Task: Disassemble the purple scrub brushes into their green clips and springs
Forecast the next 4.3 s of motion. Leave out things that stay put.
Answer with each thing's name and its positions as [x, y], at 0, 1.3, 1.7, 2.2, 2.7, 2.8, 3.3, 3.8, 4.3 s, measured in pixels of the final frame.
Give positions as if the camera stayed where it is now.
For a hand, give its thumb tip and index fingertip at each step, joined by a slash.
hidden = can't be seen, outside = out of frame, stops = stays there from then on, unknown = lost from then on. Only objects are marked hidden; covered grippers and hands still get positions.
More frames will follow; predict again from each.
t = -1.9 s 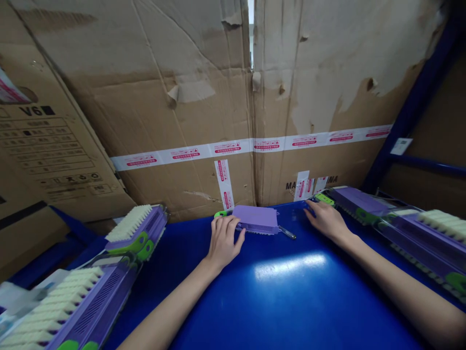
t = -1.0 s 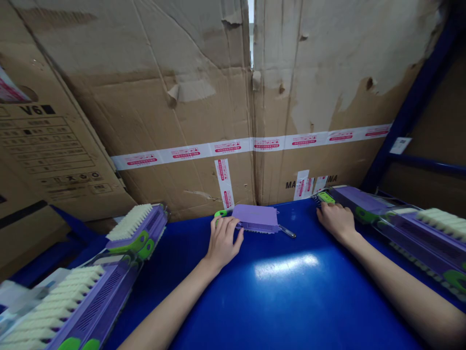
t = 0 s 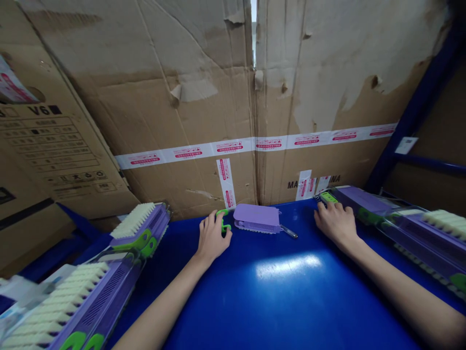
purple scrub brush body: [257, 218] [257, 218] [263, 218] [254, 217] [245, 215] stops
green plastic clip: [224, 221] [271, 210] [301, 200] [306, 206] [308, 201] [308, 201] [310, 199] stops
left hand: [225, 227]/[226, 214] [269, 229]/[272, 218] [259, 228]/[260, 212] [243, 227]/[243, 216] [235, 227]/[234, 216] stops
right hand: [317, 210]/[322, 210] [264, 207]/[275, 185] [295, 203]/[308, 180] [306, 208]/[310, 187] [308, 203]/[309, 192] [308, 203]/[309, 193] [310, 206]/[310, 201] [310, 205]/[313, 206] [313, 205]/[314, 206]

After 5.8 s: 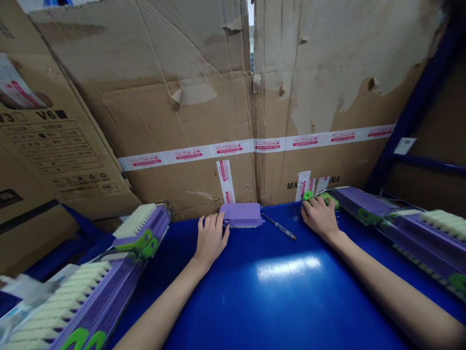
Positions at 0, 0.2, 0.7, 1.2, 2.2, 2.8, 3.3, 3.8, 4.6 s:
left hand: [227, 225]/[224, 213] [227, 224]/[226, 214] [238, 238]/[238, 226] [234, 233]/[235, 221] [230, 231]/[240, 221] [223, 231]/[236, 217] [224, 232]/[239, 222] [229, 230]/[235, 222] [236, 231]/[231, 216]

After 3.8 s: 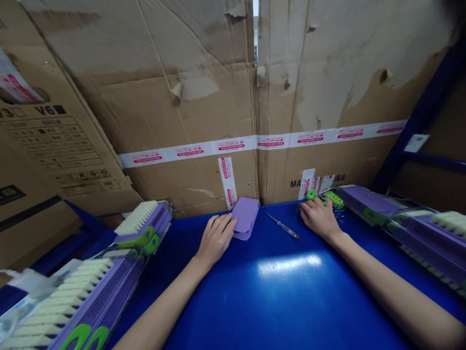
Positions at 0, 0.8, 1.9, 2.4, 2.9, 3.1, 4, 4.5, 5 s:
purple scrub brush with green clip: [366, 205] [366, 205] [366, 205] [366, 205] [366, 205] [366, 205] [366, 206] [363, 205] [364, 194]
left hand: [230, 228]/[237, 220] [238, 229]/[232, 214] [240, 241]/[241, 222] [240, 238]/[240, 220] [240, 234]/[239, 219] stops
right hand: [302, 208]/[301, 208] [302, 208]/[301, 207] [302, 208]/[301, 209] [305, 208]/[303, 211] [304, 209]/[302, 211] [304, 205]/[303, 208] [343, 190]/[356, 187] [345, 193]/[356, 190] [346, 181]/[361, 178]

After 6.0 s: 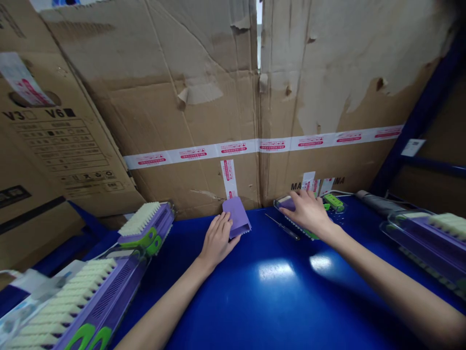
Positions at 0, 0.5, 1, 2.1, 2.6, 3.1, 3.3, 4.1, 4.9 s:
purple scrub brush body: [237, 217] [251, 224] [259, 215] hidden [359, 202] [360, 202] [361, 192] [250, 224] [249, 231]
left hand: [238, 232]/[234, 223] [250, 245]/[247, 237] [259, 256]/[255, 245] [252, 244]/[242, 254] [252, 244]/[242, 253] [251, 243]/[243, 253] [248, 239]/[243, 249] [258, 256]/[239, 215] [255, 259]/[247, 225]
right hand: [282, 207]/[289, 198] [257, 213]/[248, 215] [260, 208]/[256, 200] unknown

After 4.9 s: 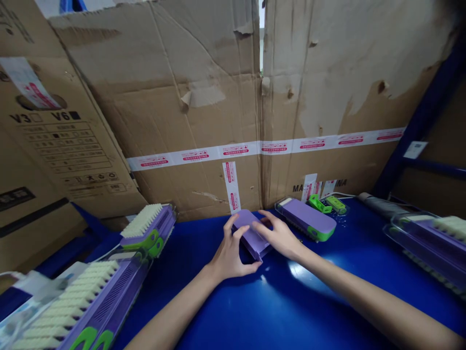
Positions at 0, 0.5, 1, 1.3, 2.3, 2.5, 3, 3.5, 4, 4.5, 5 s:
purple scrub brush body: [252, 233] [274, 207] [364, 190] [364, 198] [367, 204] stops
purple scrub brush with green clip: [307, 219] [307, 219] [307, 219] [307, 219] [307, 219] [307, 219] [301, 217] [300, 218] [297, 219] [297, 220] [292, 220]
left hand: [257, 261]/[249, 227] [257, 252]/[249, 226] [252, 242]/[250, 223] [251, 243]/[250, 224] [252, 243]/[251, 225] [251, 243]/[251, 225] [251, 242]/[250, 225] [252, 243]/[252, 237] [253, 243]/[252, 242] [252, 243]/[252, 241] [252, 243]/[254, 236]
right hand: [253, 224]/[255, 212] [273, 214]/[272, 189] [349, 184]/[362, 178] [350, 190]/[362, 187] unknown

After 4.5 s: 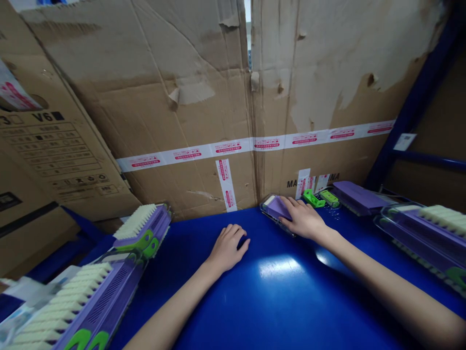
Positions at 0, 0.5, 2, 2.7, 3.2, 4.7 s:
purple scrub brush with green clip: [290, 215] [285, 216] [258, 221] [257, 215] stops
left hand: [248, 239]/[247, 238] [247, 239]/[249, 233] [245, 233]/[233, 213] [244, 228]/[238, 201] [243, 227]/[246, 205] [237, 225]/[246, 208]
right hand: [281, 216]/[280, 197] [276, 217]/[275, 199] [271, 232]/[266, 208] [269, 225]/[260, 204] [272, 220]/[258, 203] [271, 219]/[256, 206]

